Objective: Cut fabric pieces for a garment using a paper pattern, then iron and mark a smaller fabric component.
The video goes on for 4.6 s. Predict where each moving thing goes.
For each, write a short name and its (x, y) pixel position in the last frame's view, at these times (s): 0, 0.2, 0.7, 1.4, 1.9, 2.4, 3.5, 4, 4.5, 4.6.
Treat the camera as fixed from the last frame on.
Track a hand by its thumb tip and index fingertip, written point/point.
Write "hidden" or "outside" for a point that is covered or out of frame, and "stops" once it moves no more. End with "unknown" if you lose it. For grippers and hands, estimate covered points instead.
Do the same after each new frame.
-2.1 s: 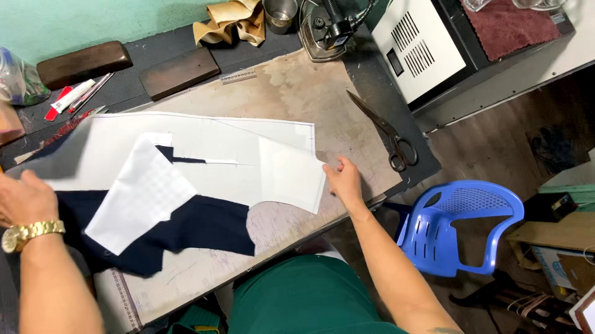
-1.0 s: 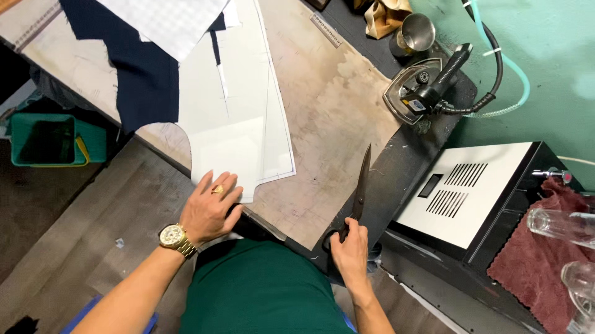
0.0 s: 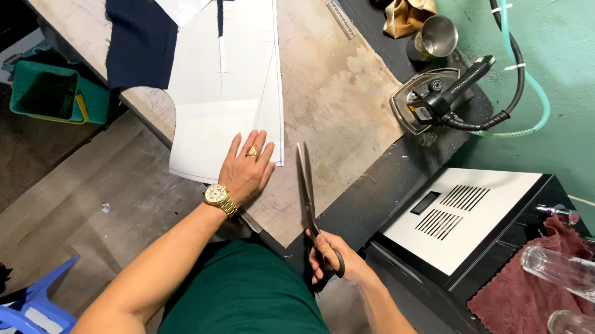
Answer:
large tailor's scissors: (311, 218) (313, 224) (308, 213) (321, 197) (298, 173) (274, 146) (270, 132) (274, 112) stops
navy jacket panel with white interfacing and white pocket bag: (212, 70) (213, 73) (211, 67) (201, 98) (194, 59) (195, 41) (191, 43) (193, 41) stops
left hand: (274, 161)/(271, 144) (264, 170)/(259, 142) (265, 165)/(263, 144) (241, 209)/(224, 210) (273, 160)/(274, 124) (267, 130)/(270, 130) stops
right hand: (314, 236)/(301, 241) (318, 246)/(308, 255) (315, 234)/(299, 238) (318, 216)/(311, 225) (288, 201)/(290, 209) (265, 182)/(262, 190) (256, 166)/(261, 179) (261, 148)/(261, 162) (261, 144)/(263, 158) (262, 147)/(267, 160)

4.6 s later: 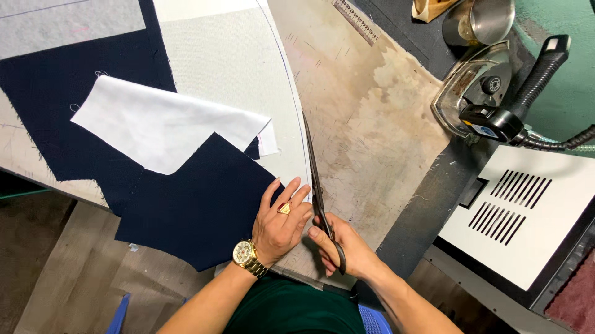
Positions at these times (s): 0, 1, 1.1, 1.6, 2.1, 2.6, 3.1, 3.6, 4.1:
large tailor's scissors: (316, 192) (316, 170) (317, 169) (315, 152) (322, 153) (393, 171) (392, 174) (401, 181) (401, 181)
navy jacket panel with white interfacing and white pocket bag: (191, 137) (190, 133) (191, 132) (188, 132) (189, 134) (178, 138) (181, 132) (199, 146) outside
left hand: (309, 210)/(309, 205) (310, 211)/(310, 206) (310, 211)/(312, 206) (312, 211)/(311, 207) (313, 210)/(312, 205) (320, 93)/(301, 74) (362, 274)/(351, 262) (195, 199)/(198, 194) outside
right hand: (309, 229)/(314, 232) (308, 207)/(312, 216) (309, 207)/(314, 215) (305, 187)/(310, 196) (316, 187)/(320, 195) (377, 212)/(401, 191) (396, 219)/(404, 209) (255, 229)/(280, 199) outside

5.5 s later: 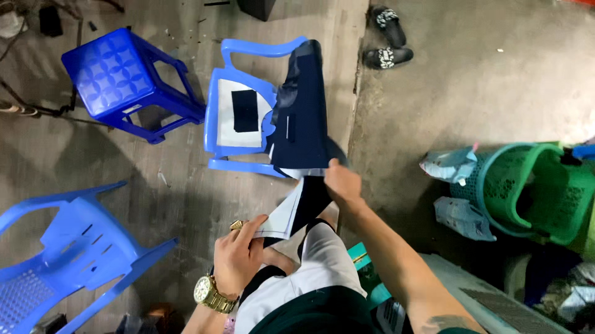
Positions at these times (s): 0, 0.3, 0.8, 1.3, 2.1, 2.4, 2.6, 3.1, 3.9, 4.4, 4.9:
navy jacket panel with white interfacing and white pocket bag: (297, 209) (338, 216) (318, 207) (288, 103) (265, 181) (243, 251) (243, 251) hidden hidden hidden hidden
navy jacket panel with white interfacing and two navy pockets: (302, 116) (404, 144) (411, 181) (380, 66) (319, 80) (166, 217) outside outside outside outside outside
left hand: (251, 234)/(264, 219) (254, 242)/(277, 230) (232, 203)/(236, 202) (217, 69)/(205, 51) (228, 88)/(224, 85) outside outside outside outside outside outside
right hand: (331, 169)/(333, 173) (469, 179)/(473, 143) (434, 195)/(443, 178) (368, 55)/(369, 57) outside (116, 271)/(102, 241) outside outside outside outside outside

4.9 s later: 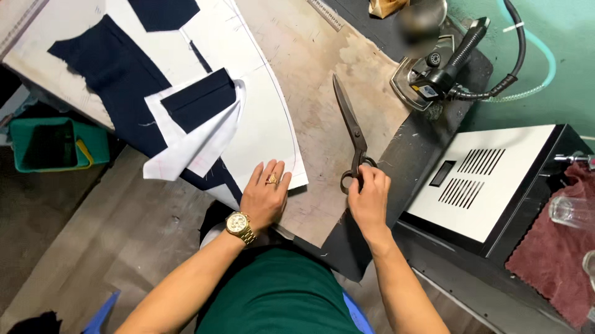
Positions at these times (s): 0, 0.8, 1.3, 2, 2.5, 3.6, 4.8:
large tailor's scissors: (357, 141) (318, 159) (296, 136) (294, 129) (286, 110) (273, 74) (357, 59)
navy jacket panel with white interfacing and two navy pockets: (195, 88) (199, 94) (198, 99) (200, 98) (199, 95) (199, 95) (176, 30)
left hand: (286, 185)/(289, 173) (293, 178)/(296, 174) (292, 176)/(295, 171) (294, 176)/(296, 171) (292, 174)/(296, 170) (293, 177)/(294, 171) (199, 141)/(229, 131)
right hand: (356, 181)/(360, 169) (324, 187)/(322, 198) (303, 172)/(306, 184) (301, 172)/(305, 184) (298, 154)/(303, 168) (290, 136)/(304, 148) (215, 194)/(194, 182)

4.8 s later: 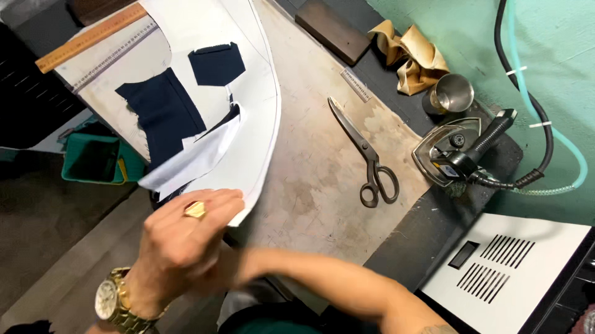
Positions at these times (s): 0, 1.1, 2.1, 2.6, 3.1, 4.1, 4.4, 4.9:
large tailor's scissors: (368, 154) (368, 151) (282, 136) (282, 137) (284, 142) (283, 120) stops
navy jacket panel with white interfacing and two navy pockets: (214, 116) (235, 144) (233, 137) stops
left hand: (212, 209)/(242, 202) (307, 226)/(303, 188) (283, 201)/(288, 200) (283, 199)/(289, 198) (282, 200)/(288, 199) (276, 196)/(284, 197) (274, 195)/(282, 197) (271, 196)/(280, 196)
right hand: (224, 243)/(208, 228) (370, 192)/(372, 183) (291, 206)/(291, 220) (285, 204)/(288, 217) (288, 206)/(292, 219) (286, 178)/(292, 194) (285, 165)/(292, 181) (284, 163)/(292, 180)

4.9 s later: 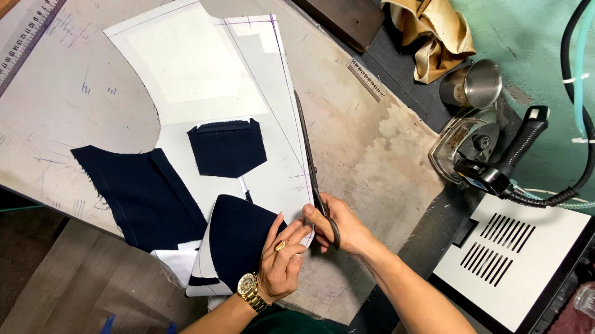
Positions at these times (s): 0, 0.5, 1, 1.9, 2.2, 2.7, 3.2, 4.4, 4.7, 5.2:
large tailor's scissors: (312, 173) (310, 154) (311, 152) (320, 135) (367, 158) (393, 187) stops
navy jacket panel with white interfacing and two navy pockets: (227, 176) (226, 174) (227, 174) (224, 174) (209, 172) (233, 190) outside outside outside hidden
left hand: (297, 256)/(305, 248) (296, 256)/(303, 250) (297, 256)/(304, 250) (301, 247)/(308, 243) (274, 168)/(275, 153) (220, 147)/(195, 119) outside outside outside outside
right hand: (302, 207)/(308, 215) (299, 188)/(310, 199) (301, 185)/(316, 194) (312, 164)/(321, 178) (365, 205)/(375, 185) (309, 231)/(327, 228) outside outside outside outside

